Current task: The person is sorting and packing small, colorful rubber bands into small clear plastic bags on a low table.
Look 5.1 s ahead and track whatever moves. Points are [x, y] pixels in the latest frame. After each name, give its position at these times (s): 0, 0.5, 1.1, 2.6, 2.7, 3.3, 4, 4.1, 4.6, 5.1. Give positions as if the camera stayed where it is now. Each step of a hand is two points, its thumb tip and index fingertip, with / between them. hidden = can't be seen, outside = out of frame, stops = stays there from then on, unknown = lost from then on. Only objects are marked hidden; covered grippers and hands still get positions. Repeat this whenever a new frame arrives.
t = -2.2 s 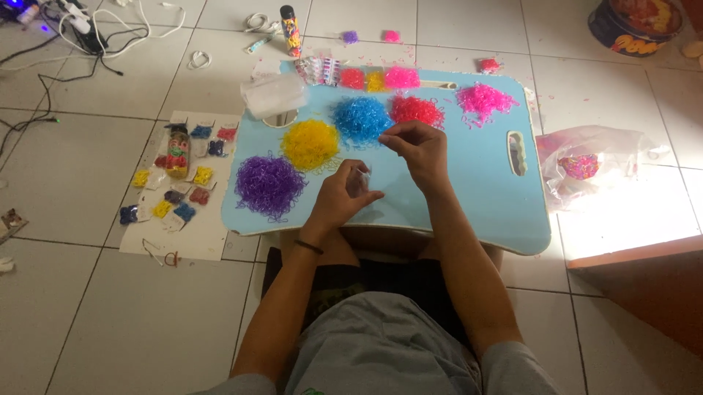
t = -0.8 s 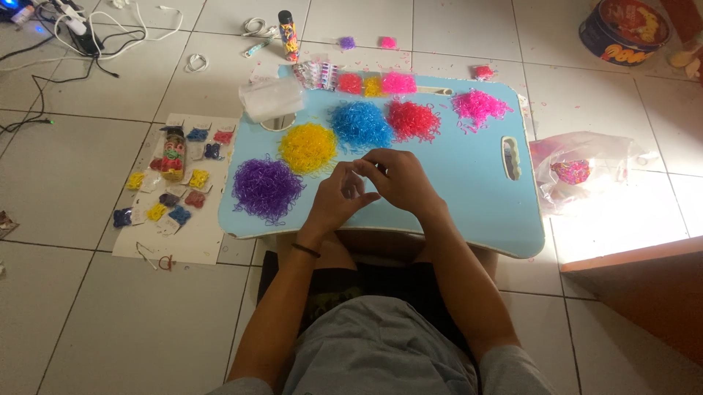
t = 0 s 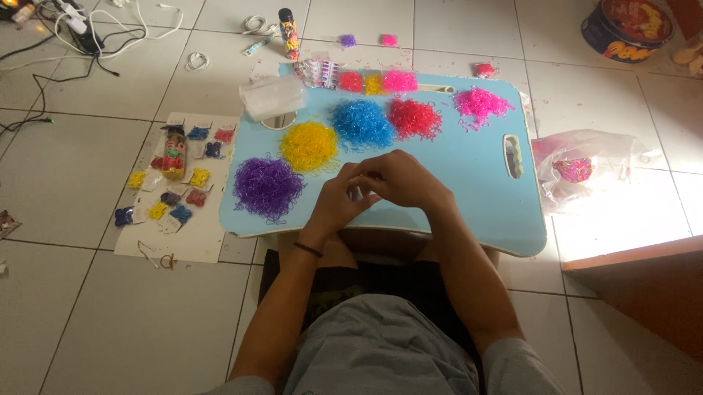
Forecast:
small clear plastic bag: [355, 191] [356, 183] [356, 185] [354, 179] [354, 180] [357, 172] [354, 174] stops
left hand: [377, 194]/[366, 174] [379, 195]/[361, 171] [379, 197]/[362, 173] [377, 190]/[361, 168] [377, 191]/[362, 169] [377, 188]/[360, 165] [375, 190]/[359, 163] [375, 189]/[358, 158] stops
right hand: [360, 179]/[350, 174] [392, 138]/[395, 128] [383, 137]/[383, 135] [393, 133]/[392, 128] [393, 133]/[392, 129] [393, 147]/[394, 145] [371, 158]/[368, 154] [368, 163]/[365, 159] [360, 159]/[359, 158] [357, 171]/[359, 172]

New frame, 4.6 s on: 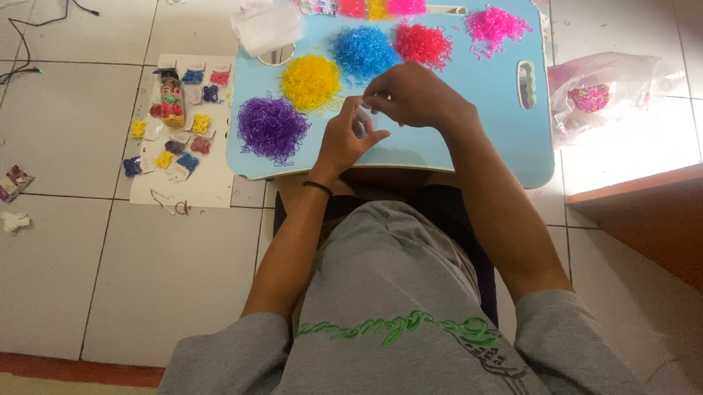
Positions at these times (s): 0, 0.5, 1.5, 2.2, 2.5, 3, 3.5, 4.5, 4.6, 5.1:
left hand: [388, 134]/[367, 100] [394, 142]/[370, 96] [388, 136]/[375, 113] stops
right hand: [371, 101]/[369, 100] [368, 115]/[370, 116] [389, 78]/[391, 75] [394, 73]/[395, 74] [397, 72]/[397, 70] [394, 78]/[394, 74] [394, 79]/[395, 64] [393, 80]/[392, 68] [393, 78]/[392, 69] [395, 73]/[396, 67]

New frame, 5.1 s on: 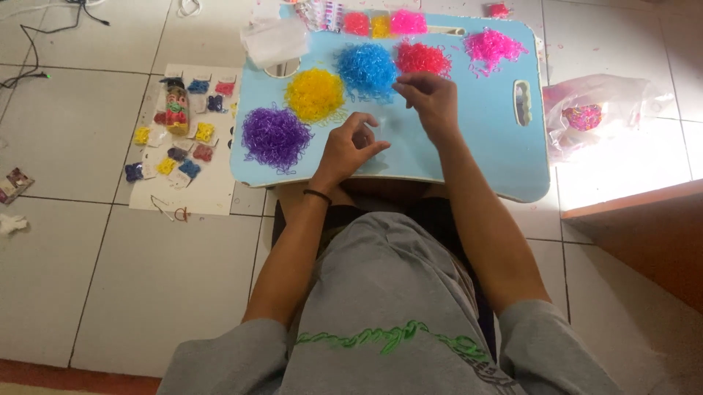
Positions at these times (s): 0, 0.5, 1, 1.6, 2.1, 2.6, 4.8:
small clear plastic bag: [366, 133] [366, 136] [366, 138] [376, 141] [384, 144] [375, 121] [411, 127]
left hand: [387, 148]/[375, 128] [389, 151]/[375, 129] [389, 148]/[374, 132] [391, 154]/[379, 131] [379, 153]/[382, 145] [374, 138]/[372, 132] unknown
right hand: [396, 88]/[397, 83] [376, 122]/[371, 117] [378, 122]/[364, 118] [377, 143]/[363, 146] [409, 124]/[392, 126] [409, 119]/[408, 95] [415, 137]/[414, 132]

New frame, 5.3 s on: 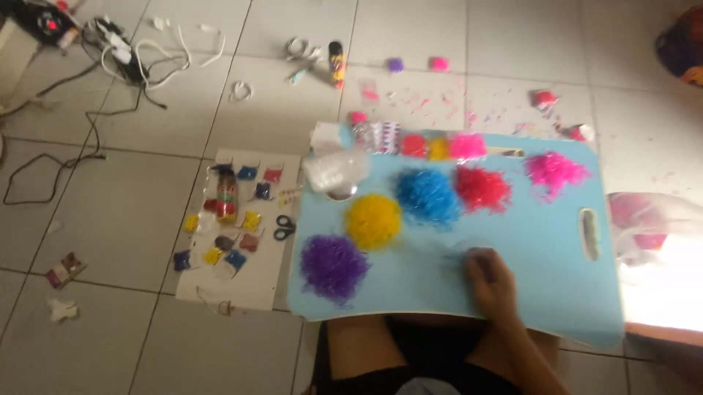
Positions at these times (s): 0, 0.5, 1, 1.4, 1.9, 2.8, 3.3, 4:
small clear plastic bag: [461, 257] [455, 272] [453, 271] [450, 281] [449, 277] [449, 275] [450, 277] [450, 286]
right hand: [473, 260]/[468, 256] [470, 276]/[463, 271] [464, 283]/[459, 277] [461, 285]/[458, 281] [458, 290]/[457, 285] [455, 288]/[455, 280] [455, 289]/[456, 281] [439, 242]/[436, 237]

